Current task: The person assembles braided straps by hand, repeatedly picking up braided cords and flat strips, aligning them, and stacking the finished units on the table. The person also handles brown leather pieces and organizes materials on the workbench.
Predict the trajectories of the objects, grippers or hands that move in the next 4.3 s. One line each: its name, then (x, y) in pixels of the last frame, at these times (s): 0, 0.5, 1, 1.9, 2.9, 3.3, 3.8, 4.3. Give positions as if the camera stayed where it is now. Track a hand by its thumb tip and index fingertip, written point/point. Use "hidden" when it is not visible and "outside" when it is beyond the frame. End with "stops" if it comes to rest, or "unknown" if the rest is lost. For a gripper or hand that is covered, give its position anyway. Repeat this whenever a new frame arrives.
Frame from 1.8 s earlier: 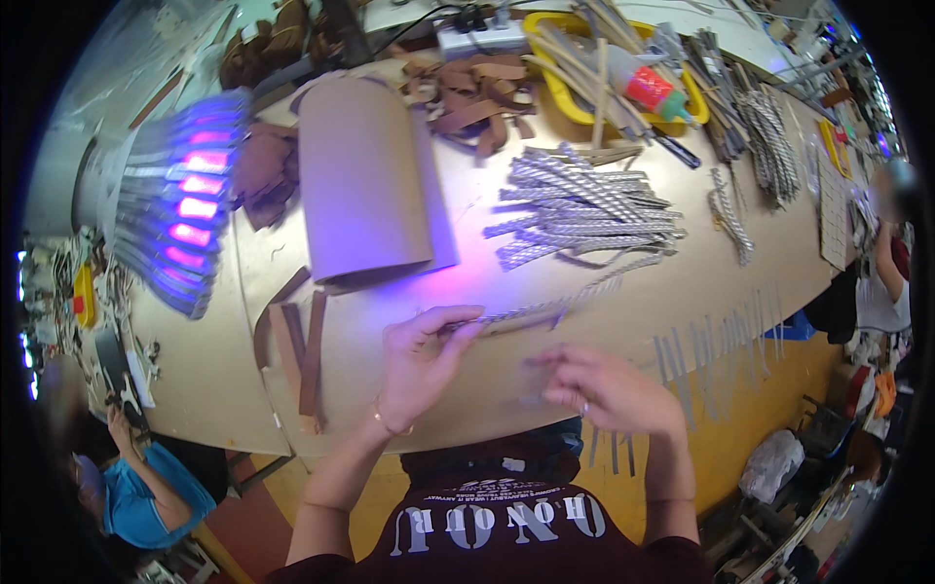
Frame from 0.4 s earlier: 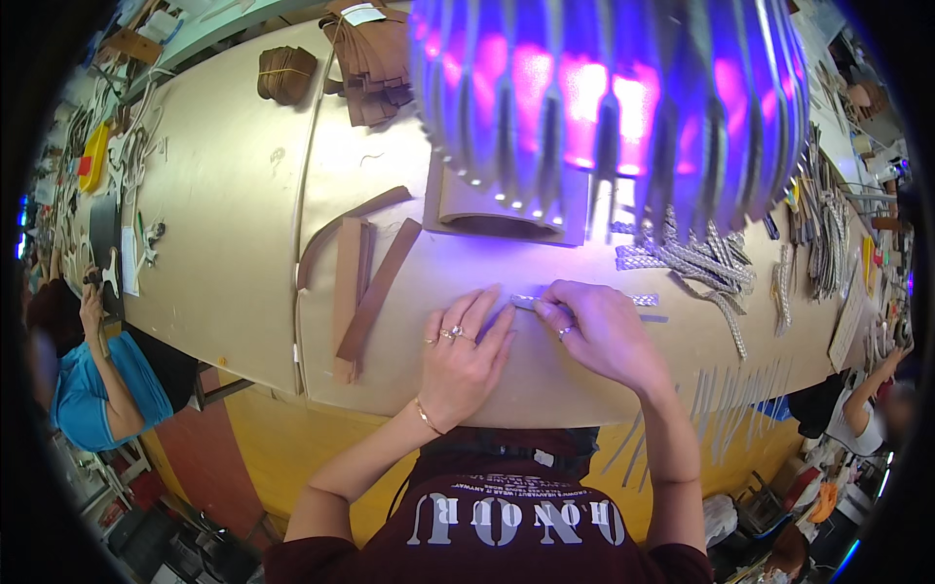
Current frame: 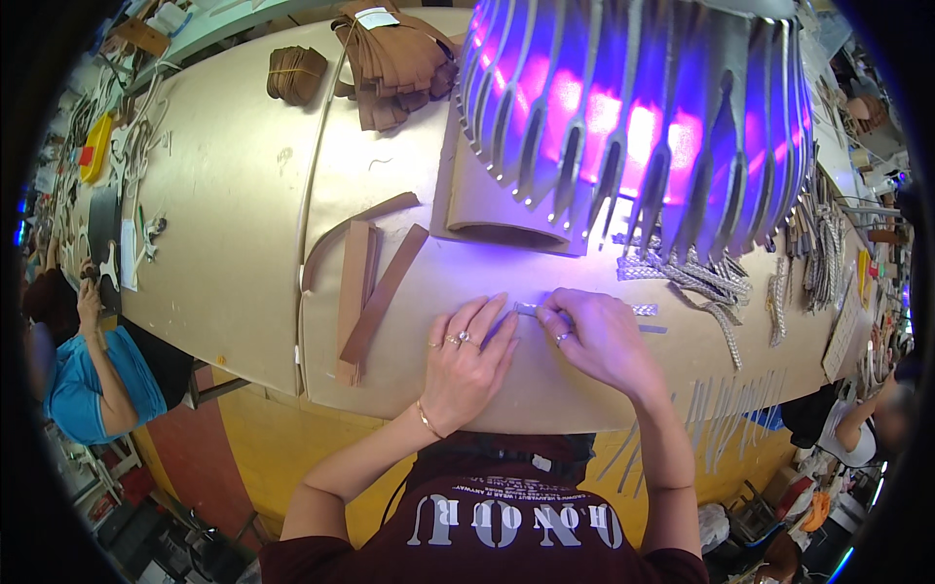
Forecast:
silver braided cord: (535, 308) (536, 307) (548, 309) (584, 306) (573, 312) (557, 315) stops
flat gray strip: (530, 314) (532, 313) (543, 315) (578, 317) (566, 320) (552, 319) stops
left hand: (508, 343)/(511, 316) (508, 344)/(512, 314) (508, 342)/(515, 309) (532, 362)/(531, 309) (548, 361)/(556, 311) (532, 369)/(539, 315) (537, 371)/(536, 313) (536, 364)/(544, 314)
right hand: (548, 314)/(553, 311) (546, 311)/(552, 311) (556, 313)/(567, 312) (555, 312)/(567, 313) (595, 315)/(599, 317) (572, 321)/(576, 325) (589, 330)/(592, 333) (589, 322)/(595, 323)

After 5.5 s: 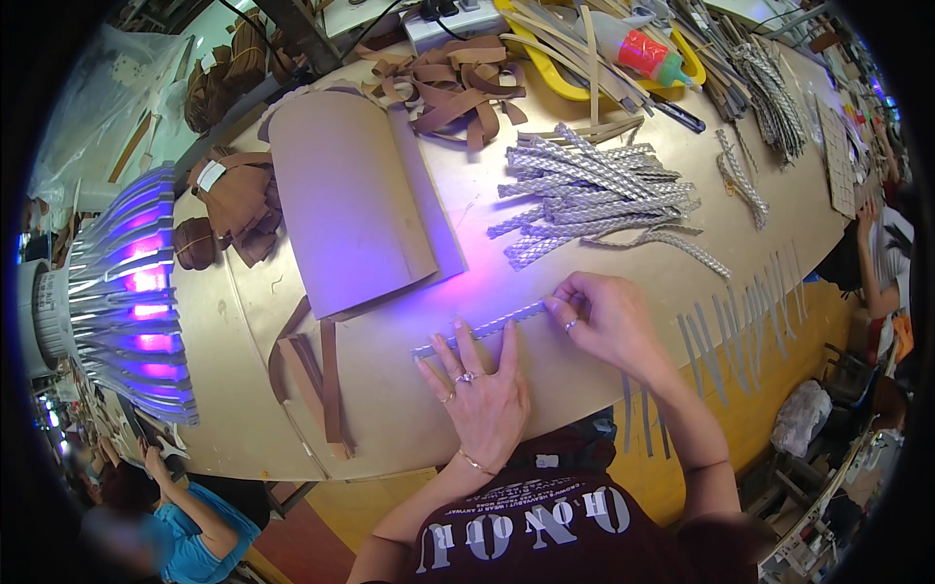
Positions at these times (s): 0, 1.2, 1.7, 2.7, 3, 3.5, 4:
left hand: (508, 372)/(505, 323) (533, 374)/(520, 327) (528, 372)/(510, 315) (534, 363)/(533, 310) (534, 361)/(532, 310) (530, 371)/(511, 322) (489, 388)/(419, 350)
right hand: (556, 302)/(567, 305) (557, 304)/(564, 306) (557, 300)/(567, 307) (566, 300)/(574, 304) (566, 299)/(576, 303) (567, 297)/(576, 282) (569, 293)/(577, 282)

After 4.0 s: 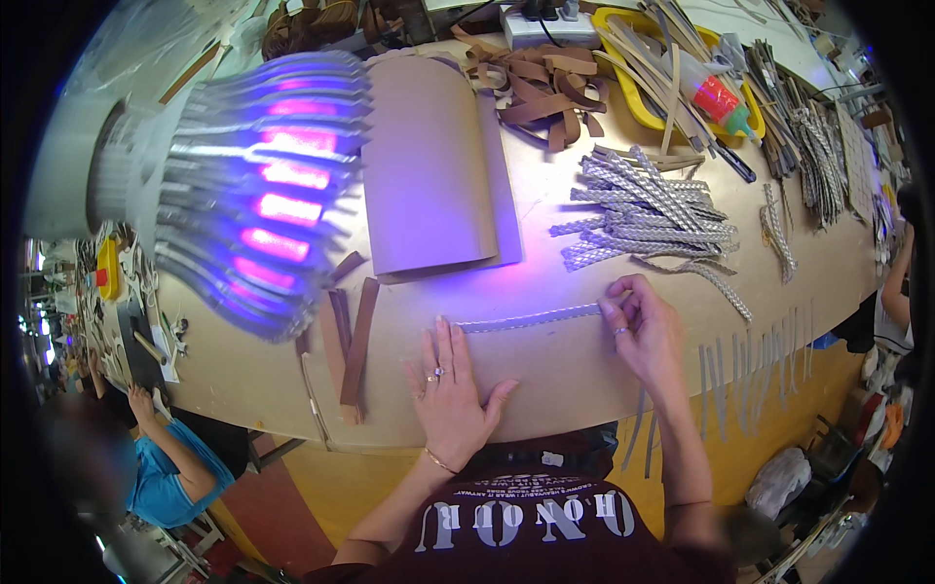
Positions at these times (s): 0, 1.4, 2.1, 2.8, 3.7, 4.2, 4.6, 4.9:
silver braided cord: (532, 318) (474, 282) stops
flat gray strip: (532, 323) (474, 285) stops
silver braided cord: hidden hidden (635, 249) (541, 336) (557, 331) stops
flat gray strip: hidden hidden hidden hidden (668, 416) (560, 401) (533, 387) (508, 359)
left hand: (511, 380)/(452, 329) (531, 374)/(542, 352) (522, 362)/(530, 339) (497, 344)/(490, 327) (534, 398)/(519, 341) (533, 406)/(534, 380) (513, 386)/(524, 379) (497, 363)/(498, 353)
right hand: (607, 304)/(616, 296) (670, 248)/(675, 239) (612, 249)/(622, 236) (569, 328)/(583, 315) (671, 408)/(674, 417) (587, 417)/(604, 409) (549, 380)/(571, 361) (517, 362)/(525, 350)

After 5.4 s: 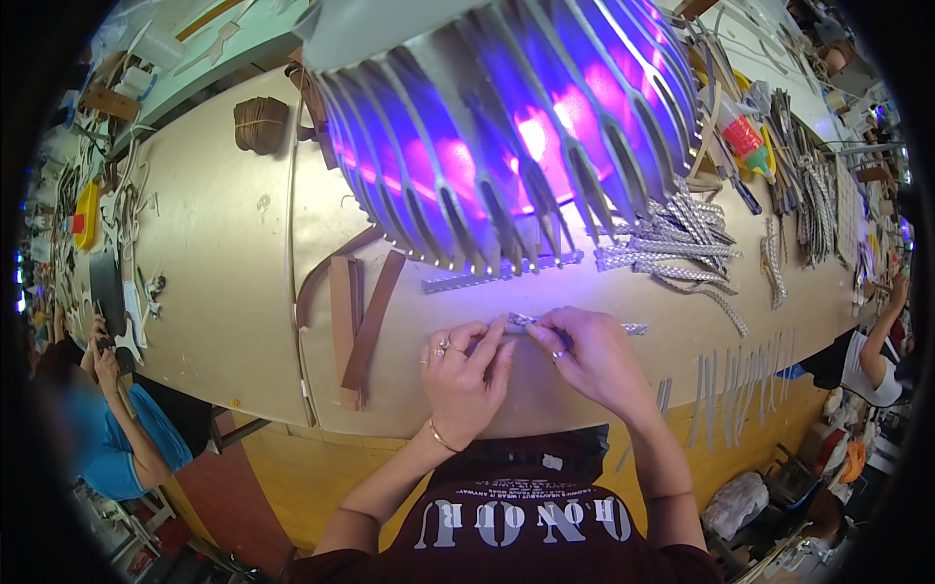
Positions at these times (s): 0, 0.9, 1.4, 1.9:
silver braided cord: (576, 324) (577, 323) (578, 324) (556, 324)
flat gray strip: (522, 330) (526, 323) (532, 324) (544, 326)
right hand: (537, 331)/(546, 328) (540, 321)/(546, 324) (541, 323)/(549, 325) (560, 327)/(566, 328)

